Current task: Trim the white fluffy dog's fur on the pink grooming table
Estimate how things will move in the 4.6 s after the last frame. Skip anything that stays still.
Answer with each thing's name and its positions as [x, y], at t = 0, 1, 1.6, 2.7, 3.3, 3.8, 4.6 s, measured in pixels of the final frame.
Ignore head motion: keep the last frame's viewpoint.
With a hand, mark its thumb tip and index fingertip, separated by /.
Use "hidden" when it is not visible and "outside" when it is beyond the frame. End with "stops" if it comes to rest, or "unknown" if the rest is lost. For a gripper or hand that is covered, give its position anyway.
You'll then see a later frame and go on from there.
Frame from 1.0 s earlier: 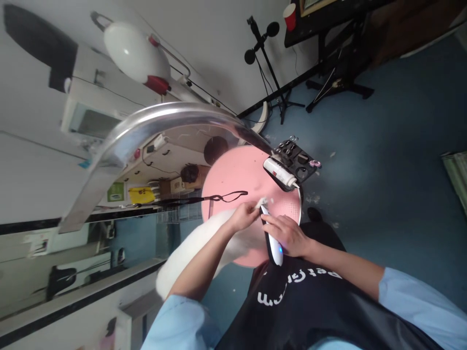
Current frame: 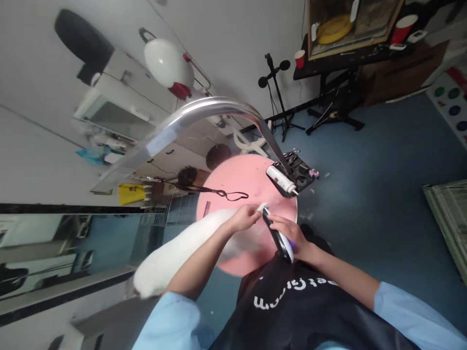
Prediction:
white and black electric pet clipper: [279, 238] [300, 206] [292, 209] [282, 206] [280, 205] [278, 213] [274, 229]
left hand: [261, 214]/[259, 219] [267, 210]/[258, 217] [265, 209]/[257, 217] [258, 207]/[252, 215] [255, 205]/[251, 213] [255, 205]/[250, 214] [253, 211]/[248, 217]
right hand: [275, 237]/[271, 227] [288, 208]/[293, 204] [278, 212]/[286, 202] [272, 206]/[278, 203] [272, 205]/[277, 202] unknown

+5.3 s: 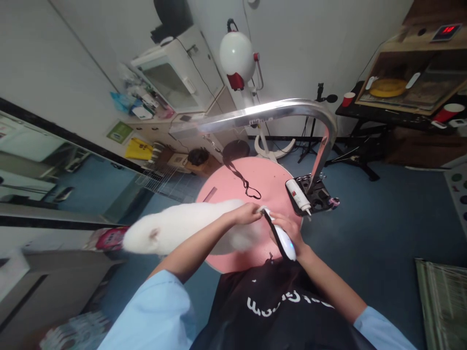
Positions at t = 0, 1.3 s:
white and black electric pet clipper: [281, 237] [266, 234]
left hand: [262, 215]/[257, 218] [257, 213]/[264, 212]
right hand: [271, 228]/[268, 221] [262, 229]/[262, 221]

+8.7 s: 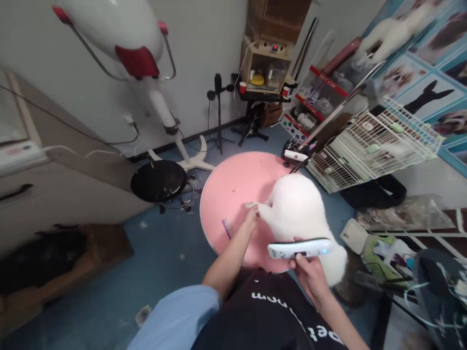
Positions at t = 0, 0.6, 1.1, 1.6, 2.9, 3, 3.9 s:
white and black electric pet clipper: [299, 250] [277, 205] [275, 210] [273, 215] [280, 226] stops
left hand: [258, 203]/[259, 207] [264, 211]/[263, 214] [265, 214]/[265, 213] [266, 217]/[266, 215] [271, 220]/[271, 221] [271, 220]/[270, 220] [273, 223]/[271, 225]
right hand: [294, 253]/[291, 244] [267, 203]/[273, 203] [265, 212]/[274, 207] [261, 217]/[269, 208] [269, 230]/[278, 219] stops

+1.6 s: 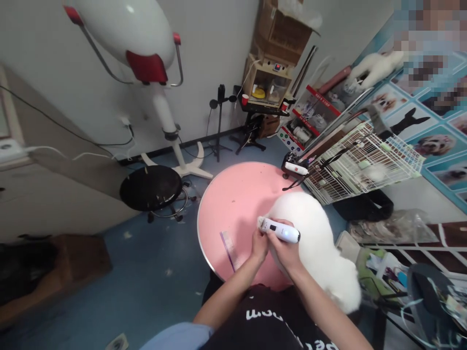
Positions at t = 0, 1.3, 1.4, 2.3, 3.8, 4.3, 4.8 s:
white and black electric pet clipper: [280, 230] [291, 244] [290, 243] [290, 244] [291, 255] [292, 249] [293, 251]
left hand: [271, 231]/[271, 229] [277, 235]/[277, 236] [277, 236]/[276, 235] [279, 238]/[277, 240] unknown
right hand: [268, 232]/[275, 223] [279, 247]/[288, 236] [279, 245]/[287, 234] [280, 249]/[286, 236] [277, 260]/[289, 246] [286, 253]/[298, 244] [285, 255]/[299, 247]

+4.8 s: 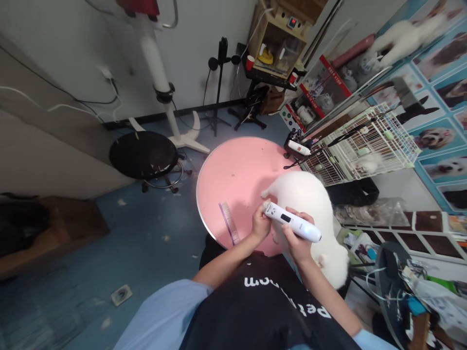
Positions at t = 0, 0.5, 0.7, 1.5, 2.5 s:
white and black electric pet clipper: [292, 222] [286, 218] [293, 230] [288, 221] [284, 227]
right hand: [284, 225]/[297, 218] [280, 226]/[290, 216] [282, 231]/[295, 223] [280, 227]/[293, 218] [276, 237]/[288, 225]

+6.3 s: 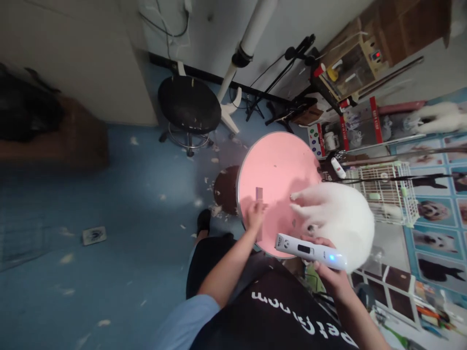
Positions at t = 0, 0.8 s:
white and black electric pet clipper: [310, 252] [300, 313]
left hand: [259, 203]/[261, 206] [199, 241]/[198, 246]
right hand: [314, 264]/[316, 245] [296, 322]/[298, 305]

